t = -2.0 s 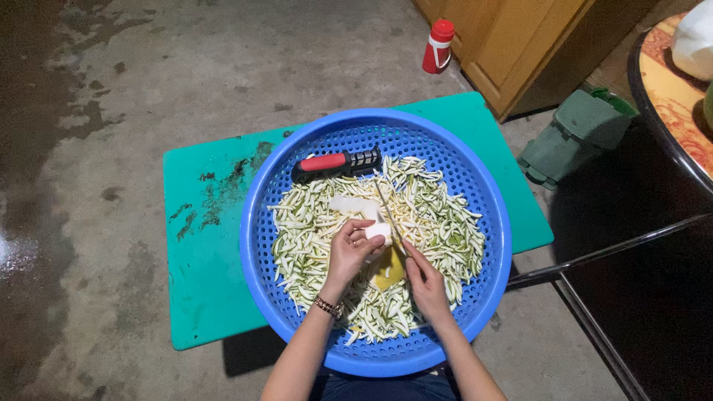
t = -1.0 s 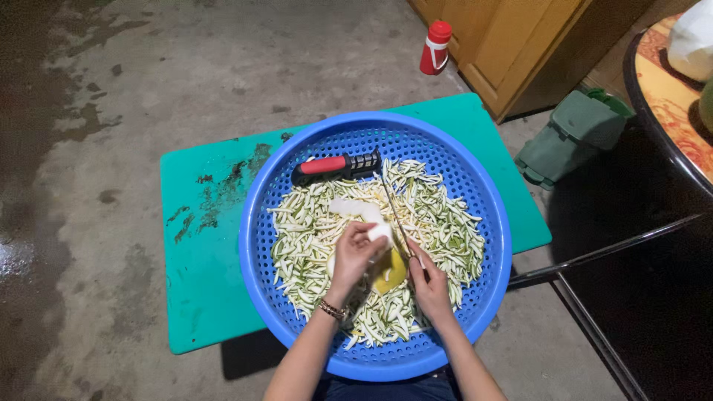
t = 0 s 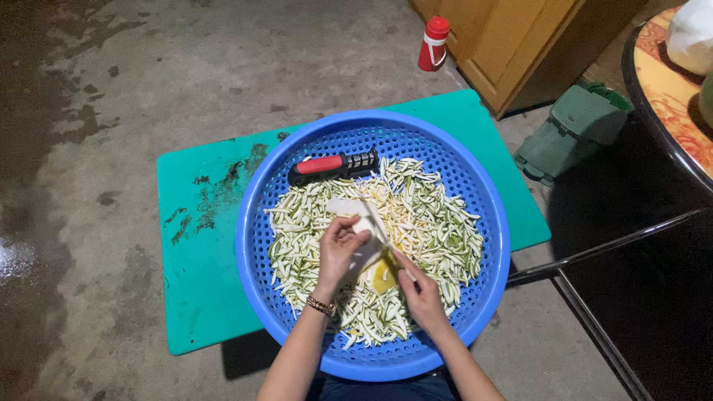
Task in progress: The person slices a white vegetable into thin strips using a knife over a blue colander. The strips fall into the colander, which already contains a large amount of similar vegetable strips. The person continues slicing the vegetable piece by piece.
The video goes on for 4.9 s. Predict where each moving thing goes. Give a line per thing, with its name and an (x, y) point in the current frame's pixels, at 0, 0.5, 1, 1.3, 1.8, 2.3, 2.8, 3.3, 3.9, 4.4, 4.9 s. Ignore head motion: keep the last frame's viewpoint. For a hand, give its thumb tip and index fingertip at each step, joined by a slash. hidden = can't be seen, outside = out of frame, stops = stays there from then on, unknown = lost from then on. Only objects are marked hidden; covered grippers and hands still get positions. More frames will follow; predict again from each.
kitchen knife with wooden handle: (385, 242) (379, 242) (371, 249) (377, 244) (370, 250) (389, 240) (376, 248) (386, 244) (380, 246) (377, 247) (372, 252)
small white peel piece: (363, 227) (356, 227) (339, 219) (354, 228) (340, 221) (370, 233) (352, 227) (363, 227) (360, 230) (353, 225) (341, 222)
left hand: (365, 235)/(360, 225) (363, 234)/(357, 225) (342, 227)/(338, 214) (359, 234)/(355, 224) (343, 226)/(339, 217) (370, 238)/(368, 230) (354, 232)/(352, 228) (363, 233)/(358, 230) (362, 234)/(358, 233) (354, 229)/(351, 224) (339, 222)/(338, 219)

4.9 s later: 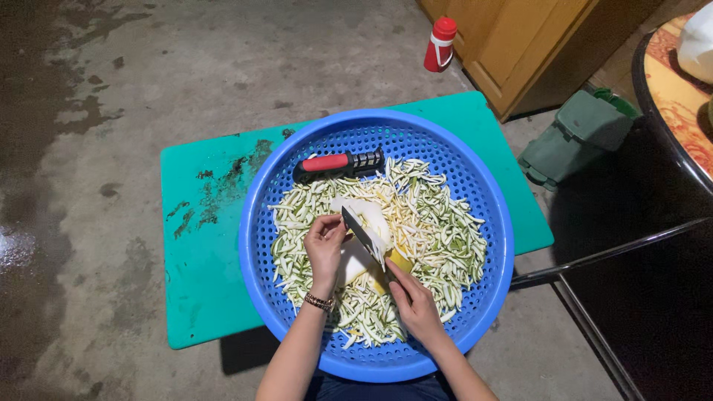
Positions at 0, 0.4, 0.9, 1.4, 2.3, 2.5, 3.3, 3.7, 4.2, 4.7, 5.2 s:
small white peel piece: (344, 222) (369, 233) (354, 226) (367, 233) (347, 223) (354, 226) (352, 225) (362, 230) (360, 229) (346, 225) (355, 229)
left hand: (343, 222)/(342, 218) (370, 238)/(367, 234) (353, 227)/(352, 225) (367, 237)/(365, 237) (347, 225)/(345, 219) (354, 231)/(353, 225) (351, 229)/(350, 223) (360, 236)/(360, 232) (359, 227)/(356, 225) (345, 228)/(344, 219) (357, 237)/(356, 228)

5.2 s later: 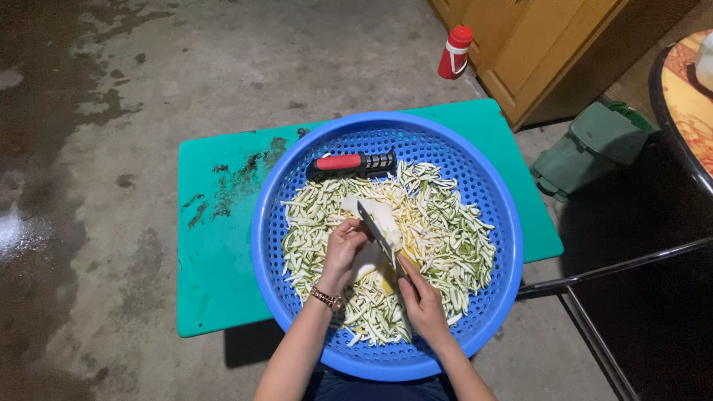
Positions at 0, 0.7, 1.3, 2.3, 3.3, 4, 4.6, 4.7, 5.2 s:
kitchen knife with wooden handle: (387, 248) (386, 249) (396, 245) (397, 245) (392, 247) (414, 233) (423, 241) (422, 242) (432, 245)
small white peel piece: (365, 227) (362, 224) (382, 231) (391, 244) (378, 236) hidden hidden hidden hidden
large white peel slab with yellow skin: (367, 262) (367, 262) (367, 262) (367, 262) (367, 262) (367, 262) (370, 239) (373, 232) (376, 226)
left hand: (367, 235)/(367, 226) (362, 226)/(360, 222) (379, 233)/(377, 229) (387, 249)/(388, 246) (376, 240)/(380, 235) (373, 232)/(376, 224) (368, 231)/(365, 223) (361, 223)/(355, 219) (354, 236)/(368, 214)
right hand: (401, 282)/(402, 257) (400, 282)/(400, 258) (408, 278)/(407, 253) (408, 275)/(409, 251) (405, 279)/(405, 254) (421, 267)/(421, 244) (428, 268)/(427, 248) (428, 270)/(425, 251) (417, 274)/(419, 256)

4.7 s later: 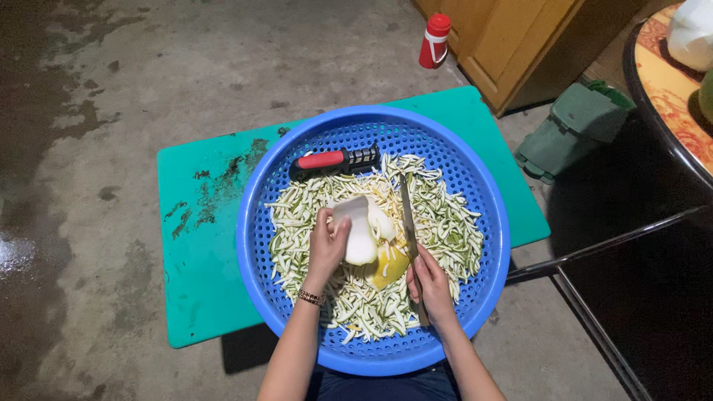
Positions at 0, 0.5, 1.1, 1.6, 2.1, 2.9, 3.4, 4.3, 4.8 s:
kitchen knife with wooden handle: (411, 235) (420, 237) (419, 239) (423, 219) (409, 222) (356, 262) (362, 249) (406, 224) (375, 263)
large white peel slab with yellow skin: (355, 231) (354, 224) (374, 234) (372, 238) (346, 214) (300, 205) (322, 210) (366, 230) (337, 212)
left hand: (348, 221)/(341, 217) (341, 234)/(352, 211) (366, 227)/(359, 218) (389, 248)/(384, 243) (359, 227)/(344, 216) (308, 211)/(273, 193) (330, 219)/(302, 194) (368, 235)/(365, 210) (339, 216)/(342, 205)
right hand: (418, 263)/(415, 244) (407, 268)/(408, 250) (404, 272)/(400, 268) (403, 249)/(404, 254) (397, 254)/(393, 243) (379, 296)/(372, 274) (383, 282)/(378, 260) (416, 245)/(413, 226) (405, 298)/(397, 275)

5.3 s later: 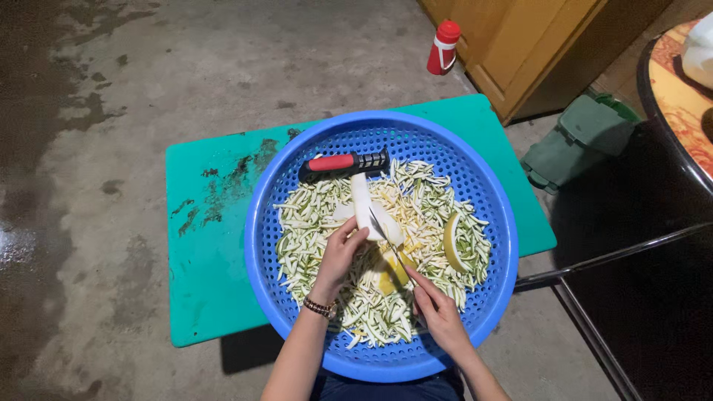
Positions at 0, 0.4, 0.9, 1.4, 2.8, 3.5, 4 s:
kitchen knife with wooden handle: (397, 254) (388, 256) (394, 259) (396, 255) (391, 246) (389, 241) (403, 218)
large white peel slab with yellow skin: (364, 207) (364, 203) (361, 201) (365, 203) (363, 203) (370, 214) (388, 236)
left hand: (365, 231)/(369, 217) (356, 224)/(356, 216) (352, 226)/(356, 220) (355, 228)/(359, 225) (357, 229)/(360, 225) (361, 229)/(363, 225) (377, 238)/(381, 234)
right hand: (416, 291)/(409, 269) (411, 291)/(407, 268) (417, 293)/(412, 269) (414, 288)/(412, 261) (406, 279)/(405, 255) (400, 268)/(400, 245) (408, 242)/(411, 218)

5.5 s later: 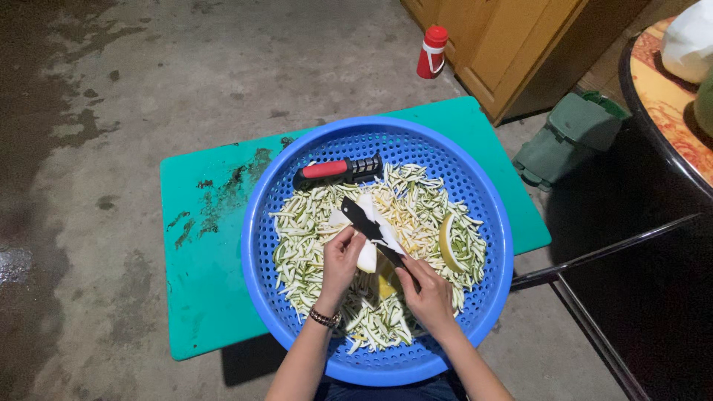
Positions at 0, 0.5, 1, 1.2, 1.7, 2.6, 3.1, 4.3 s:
kitchen knife with wooden handle: (384, 242) (389, 216) (388, 227) (378, 236) (387, 255) (393, 264) (403, 252) (438, 210)
large white peel slab with yellow skin: (367, 248) (381, 254) (370, 247) (366, 255) (355, 242) (373, 236) (361, 221) (383, 224)
thin white pith strip: (384, 228) (395, 218) (390, 237) (385, 248) (423, 247) outside outside hidden
left hand: (363, 236)/(363, 246) (379, 245)/(384, 236) (357, 229)/(364, 235) (362, 233)/(360, 245) (364, 235)/(347, 221) (377, 241)/(365, 217) (360, 223)/(356, 207) (363, 234)/(355, 206)
right hand: (401, 270)/(403, 258) (402, 244)/(405, 213) (397, 255)/(395, 228) (386, 272)/(385, 240) (424, 247)/(419, 246) outside outside (409, 235)/(415, 236)

